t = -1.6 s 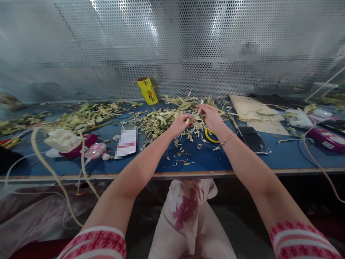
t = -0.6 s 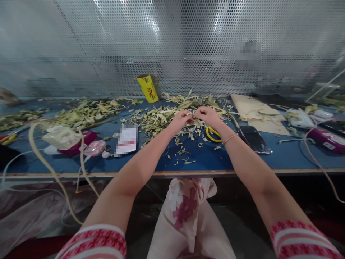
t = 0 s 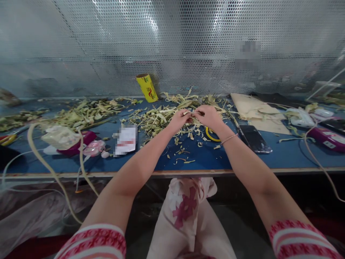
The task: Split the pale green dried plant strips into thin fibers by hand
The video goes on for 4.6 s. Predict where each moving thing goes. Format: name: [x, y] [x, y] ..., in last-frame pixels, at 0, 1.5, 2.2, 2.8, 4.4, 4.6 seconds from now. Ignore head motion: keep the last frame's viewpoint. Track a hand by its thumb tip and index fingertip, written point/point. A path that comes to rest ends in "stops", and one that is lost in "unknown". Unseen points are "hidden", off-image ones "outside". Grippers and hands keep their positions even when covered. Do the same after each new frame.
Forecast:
left hand: [193, 113]/[192, 116] [193, 113]/[188, 109] [191, 112]/[189, 111] [194, 112]/[192, 111] [179, 108]/[178, 112] [183, 108]/[180, 109]

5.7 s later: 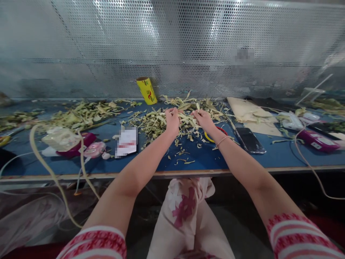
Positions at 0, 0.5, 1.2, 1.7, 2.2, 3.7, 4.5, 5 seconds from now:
long pale green plant strip: hidden hidden hidden hidden [187, 117] [182, 106] [176, 105] [178, 103]
left hand: [177, 106]/[175, 109] [187, 111]/[183, 108] [191, 115]/[191, 116] [193, 113]/[190, 117] [177, 110]/[179, 112] [187, 110]/[186, 116] [182, 105]/[182, 111] [183, 105]/[185, 112]

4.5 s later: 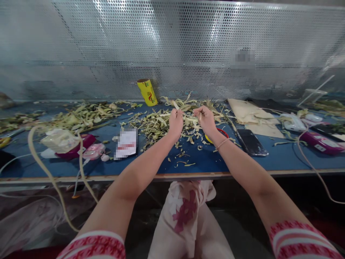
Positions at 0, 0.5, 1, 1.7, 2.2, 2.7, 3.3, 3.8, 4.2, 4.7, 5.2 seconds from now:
long pale green plant strip: [176, 106] [178, 104] [179, 113] [181, 115] [178, 113] [178, 113] [179, 115] stops

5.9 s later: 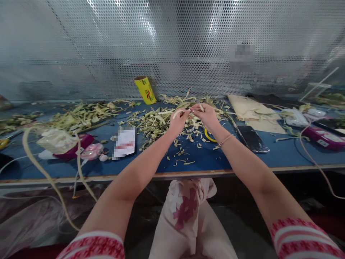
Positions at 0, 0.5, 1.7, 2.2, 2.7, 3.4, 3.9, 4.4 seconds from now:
right hand: [190, 111]/[193, 107] [189, 112]/[190, 106] [192, 110]/[196, 105] [191, 107]/[195, 114] stops

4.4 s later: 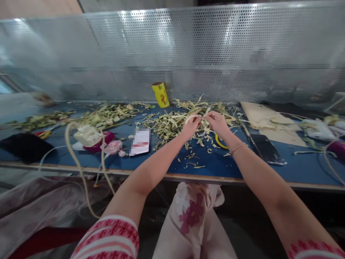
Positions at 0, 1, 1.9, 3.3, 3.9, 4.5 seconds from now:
long pale green plant strip: [190, 117] hidden [195, 117] [202, 114] [197, 111] hidden
left hand: [203, 115]/[201, 122] [203, 121]/[207, 121] [205, 116]/[204, 119] [202, 115]/[197, 119] [195, 113]/[193, 114] [198, 114]/[193, 116]
right hand: [202, 115]/[206, 119] [204, 117]/[207, 119] [203, 116]/[207, 119] [207, 113]/[210, 115] [198, 125]/[201, 122] [199, 120]/[205, 119]

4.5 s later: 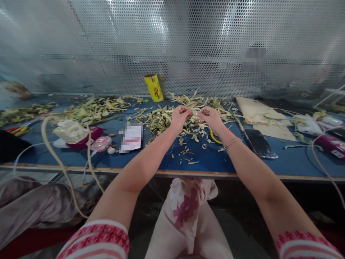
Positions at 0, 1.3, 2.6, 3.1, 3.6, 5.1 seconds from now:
small pale green plant strip: [195, 112] [197, 114] [199, 114] [192, 113] [196, 114] [201, 120]
left hand: [193, 109]/[188, 111] [199, 117]/[198, 119] [200, 118]/[196, 122] unknown
right hand: [194, 115]/[200, 114] [199, 112]/[201, 112] [202, 110]/[201, 112] [201, 107]/[197, 110] [194, 119]/[198, 115] [199, 107]/[199, 116]

